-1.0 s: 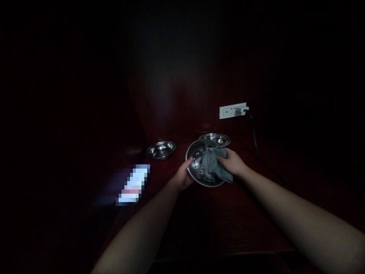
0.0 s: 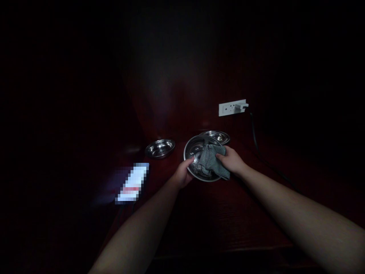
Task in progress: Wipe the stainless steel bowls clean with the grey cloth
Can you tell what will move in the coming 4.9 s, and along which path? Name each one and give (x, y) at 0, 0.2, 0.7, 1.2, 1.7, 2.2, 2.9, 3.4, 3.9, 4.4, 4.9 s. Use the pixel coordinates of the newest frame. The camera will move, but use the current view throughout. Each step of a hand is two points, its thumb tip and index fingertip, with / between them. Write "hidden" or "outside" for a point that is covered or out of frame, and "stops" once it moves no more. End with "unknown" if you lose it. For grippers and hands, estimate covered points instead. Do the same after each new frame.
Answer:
left hand: (194, 158)/(201, 157) (191, 156)/(201, 156) (195, 160)/(195, 152) (192, 157)/(198, 155) (191, 155)/(200, 154) (191, 155)/(200, 156) (189, 155)/(199, 155) stops

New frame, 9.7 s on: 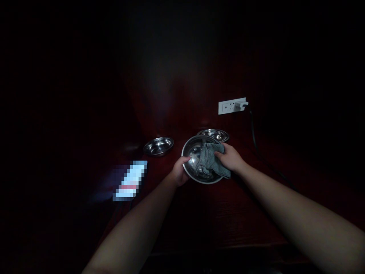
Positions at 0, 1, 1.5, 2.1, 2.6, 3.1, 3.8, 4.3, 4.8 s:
left hand: (189, 158)/(199, 155) (191, 160)/(200, 158) (191, 159)/(200, 159) (193, 159)/(201, 158) (192, 160)/(200, 159) (193, 159)/(201, 160) (195, 156)/(201, 156) (195, 162)/(200, 160) (195, 159)/(201, 158)

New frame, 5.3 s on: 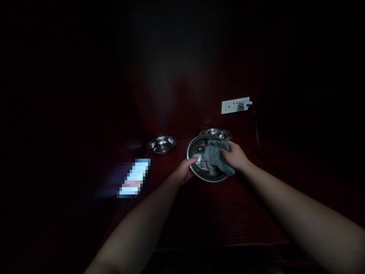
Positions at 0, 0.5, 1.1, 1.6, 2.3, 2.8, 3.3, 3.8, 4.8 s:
left hand: (198, 158)/(204, 157) (197, 162)/(203, 160) (195, 161)/(203, 160) (194, 160)/(202, 159) (193, 160)/(202, 157) (192, 154)/(202, 157) (198, 161)/(204, 157) (196, 163)/(206, 158) (199, 158)/(204, 155)
right hand: (220, 149)/(219, 147) (220, 149)/(218, 147) (219, 150)/(217, 147) (215, 155)/(217, 145) (218, 155)/(216, 148) (218, 153)/(215, 149) (218, 150)/(218, 146) (217, 153)/(217, 147) (219, 148)/(219, 146)

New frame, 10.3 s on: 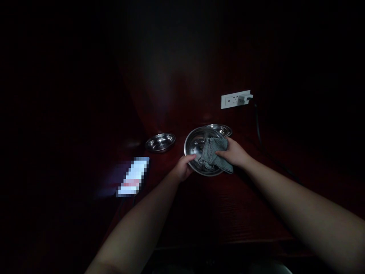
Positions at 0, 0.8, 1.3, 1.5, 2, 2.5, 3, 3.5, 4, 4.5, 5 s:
left hand: (196, 155)/(201, 153) (196, 155)/(202, 155) (196, 155)/(202, 155) (196, 154)/(202, 155) (203, 161)/(205, 151) (198, 156)/(203, 152) (197, 161)/(203, 153) (197, 162)/(202, 155) (196, 160)/(203, 154) stops

